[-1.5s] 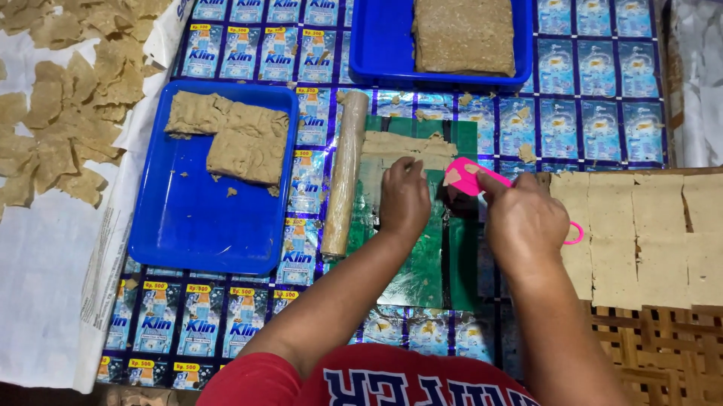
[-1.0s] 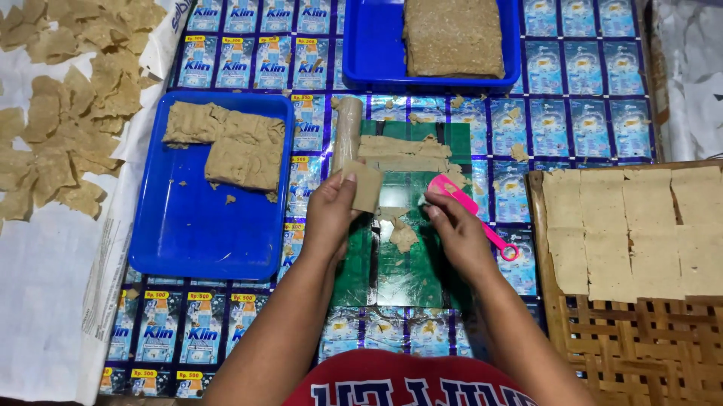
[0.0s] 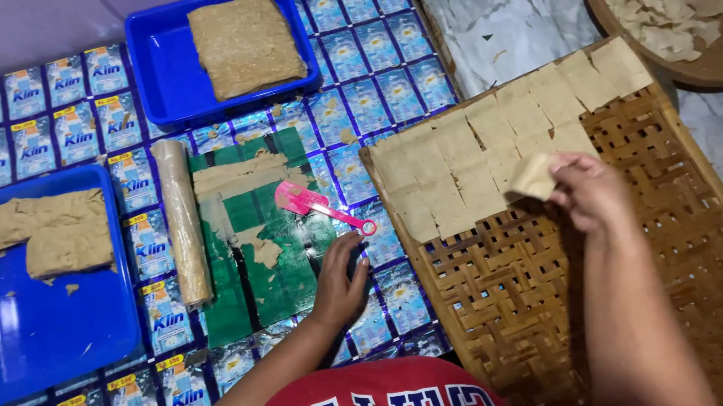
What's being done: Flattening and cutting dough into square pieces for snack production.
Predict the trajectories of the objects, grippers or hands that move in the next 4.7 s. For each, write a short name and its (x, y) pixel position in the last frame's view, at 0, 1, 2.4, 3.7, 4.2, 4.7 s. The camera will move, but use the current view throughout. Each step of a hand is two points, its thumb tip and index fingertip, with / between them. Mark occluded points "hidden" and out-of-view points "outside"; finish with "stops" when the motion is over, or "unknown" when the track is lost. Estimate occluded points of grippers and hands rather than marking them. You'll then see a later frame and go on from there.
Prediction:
pink plastic spatula: (322, 208) (322, 208) (250, 252) (295, 181) (286, 182) (307, 161)
plastic-wrapped rolling pin: (182, 223) (182, 223) (155, 234) (113, 213) stops
left hand: (366, 263)/(362, 238) (374, 263)/(371, 239) (208, 291)/(197, 265) (216, 201)/(187, 181) (221, 185)/(198, 168) (234, 185)/(225, 166)
right hand: (561, 169)/(557, 161) (666, 146)/(675, 133) (280, 258)/(261, 250) (299, 192)/(303, 192) (288, 194)/(297, 191) (317, 175)/(324, 170)

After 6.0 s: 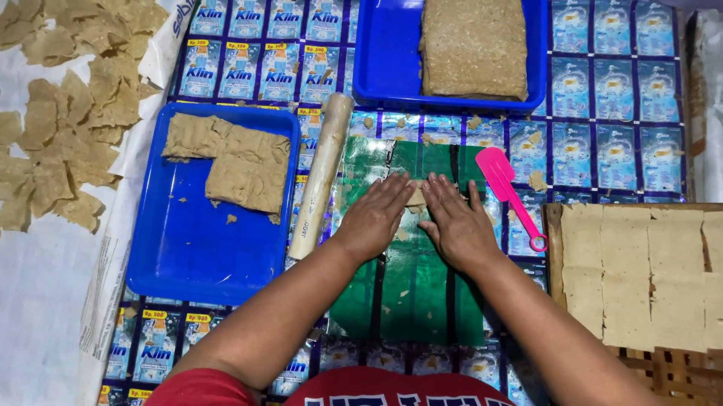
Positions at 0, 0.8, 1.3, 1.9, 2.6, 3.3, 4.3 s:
plastic-wrapped rolling pin: (321, 176) (415, 203) (419, 201) (415, 194) (414, 213) (411, 217) (410, 220)
flattened dough scraps: (417, 194) (413, 202) (409, 211) stops
left hand: (404, 209)/(416, 183) (375, 222)/(394, 187) (395, 157)/(376, 129) (385, 154)/(375, 120) (381, 186)/(378, 156) (381, 198)/(373, 170) (378, 219)/(366, 187)
right hand: (420, 221)/(423, 184) (455, 169)/(456, 147) (451, 165)/(451, 128) (440, 155)/(449, 120) (445, 195)/(460, 158) (439, 206)/(462, 172) (437, 226)/(464, 189)

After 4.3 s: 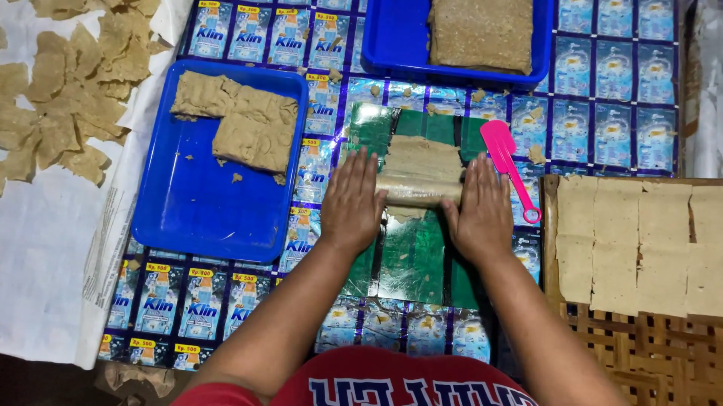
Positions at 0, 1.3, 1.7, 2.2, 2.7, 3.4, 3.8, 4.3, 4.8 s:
plastic-wrapped rolling pin: (417, 191) (466, 172) (510, 167) (441, 166) (422, 170) (417, 182) stops
flattened dough scraps: (421, 167) (411, 186) (434, 185) (425, 166) stops
left hand: (385, 189)/(373, 156) (384, 128)/(384, 110) (425, 161)/(437, 152) (389, 131)/(391, 102) (383, 144)/(381, 118) (380, 163)/(377, 130) (381, 169)/(378, 139) (392, 167)/(387, 137) (394, 167)/(382, 135)
right hand: (443, 200)/(473, 162) (481, 234)/(509, 206) (509, 230)/(545, 209) (466, 189)/(465, 153) (450, 169)/(474, 144) (448, 183)/(477, 149) (447, 187)/(477, 153) (450, 181)/(478, 147) (448, 168)/(478, 136)

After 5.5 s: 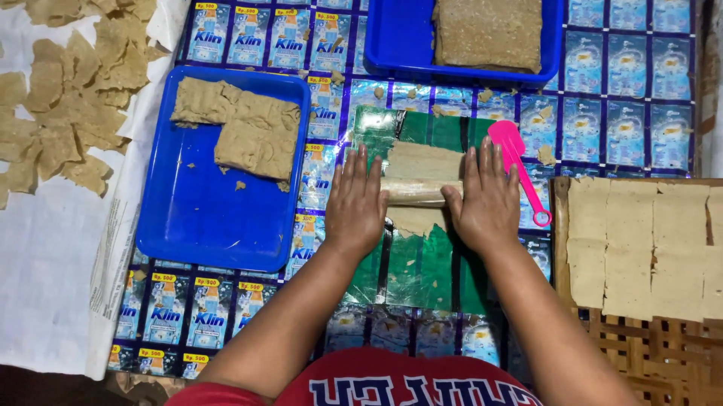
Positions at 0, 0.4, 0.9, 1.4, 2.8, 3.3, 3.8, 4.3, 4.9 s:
pink plastic spatula: (520, 171) (520, 171) (520, 171) (520, 171) (472, 247) (464, 236) (468, 201) (434, 213) (398, 235)
plastic-wrapped rolling pin: (420, 193) (427, 226) (427, 173) (424, 170) (357, 168) (357, 168) (358, 166) (357, 169) (353, 172)
left hand: (385, 189)/(378, 158) (380, 261)/(372, 225) (398, 146)/(381, 119) (391, 142)/(385, 110) (374, 231)/(350, 199) stops
right hand: (445, 187)/(471, 150) (441, 260)/(472, 217) (447, 155)/(469, 120) (446, 149)/(465, 113) (469, 260)/(476, 258) (462, 247)/(469, 246) (465, 213)/(473, 215) (436, 223)/(445, 222) (400, 251)/(408, 246)

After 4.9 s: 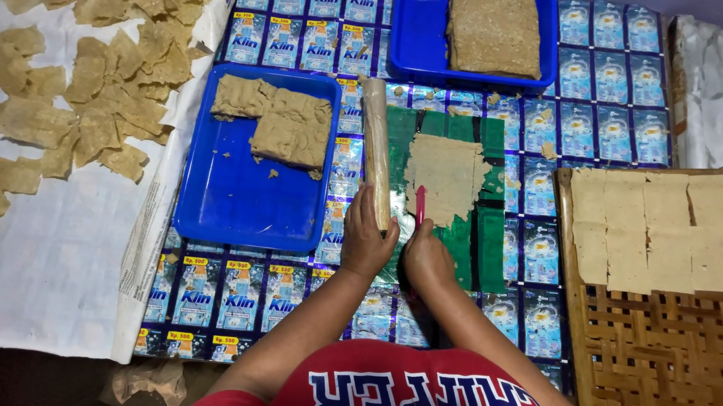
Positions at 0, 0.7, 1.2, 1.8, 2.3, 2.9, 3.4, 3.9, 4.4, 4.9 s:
pink plastic spatula: (420, 214) (428, 168) (528, 173) (504, 162) (459, 153) (507, 189) (485, 190) (463, 179) (480, 186) (499, 181)
right hand: (415, 236)/(421, 233) (428, 183)/(435, 183) (534, 176)/(539, 171) (511, 166)/(511, 168) (464, 158)/(466, 159) (516, 193)/(516, 196) (493, 193)/(495, 196) (467, 192)/(473, 194) (479, 198)/(485, 207) (496, 193)/(500, 201)

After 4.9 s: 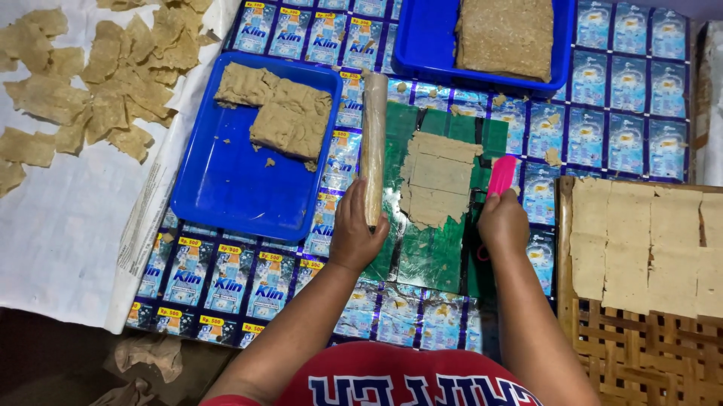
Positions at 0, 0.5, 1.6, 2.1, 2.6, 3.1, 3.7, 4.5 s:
pink plastic spatula: (498, 186) (468, 230) (508, 227) (456, 227) (503, 202) (497, 205) (513, 164) (515, 200)
plastic-wrapped rolling pin: (374, 151) (375, 151) (380, 138) stops
thin square of dough: hidden hidden (442, 170) (442, 170) (442, 170) (442, 170) (460, 174) (445, 183)
left hand: (382, 215)/(365, 181) (382, 215)/(365, 181) (443, 235)/(444, 225) (454, 197)/(448, 183) (445, 238)/(454, 211) (449, 221)/(444, 213) (452, 164)/(455, 151) (419, 168)/(423, 162)
right hand: (495, 198)/(499, 206) (468, 243)/(465, 246) (517, 253)/(509, 236) (470, 240)/(460, 228) (511, 225)/(508, 212) (512, 227)/(508, 220) (529, 189)/(521, 191) (491, 176)/(460, 173)

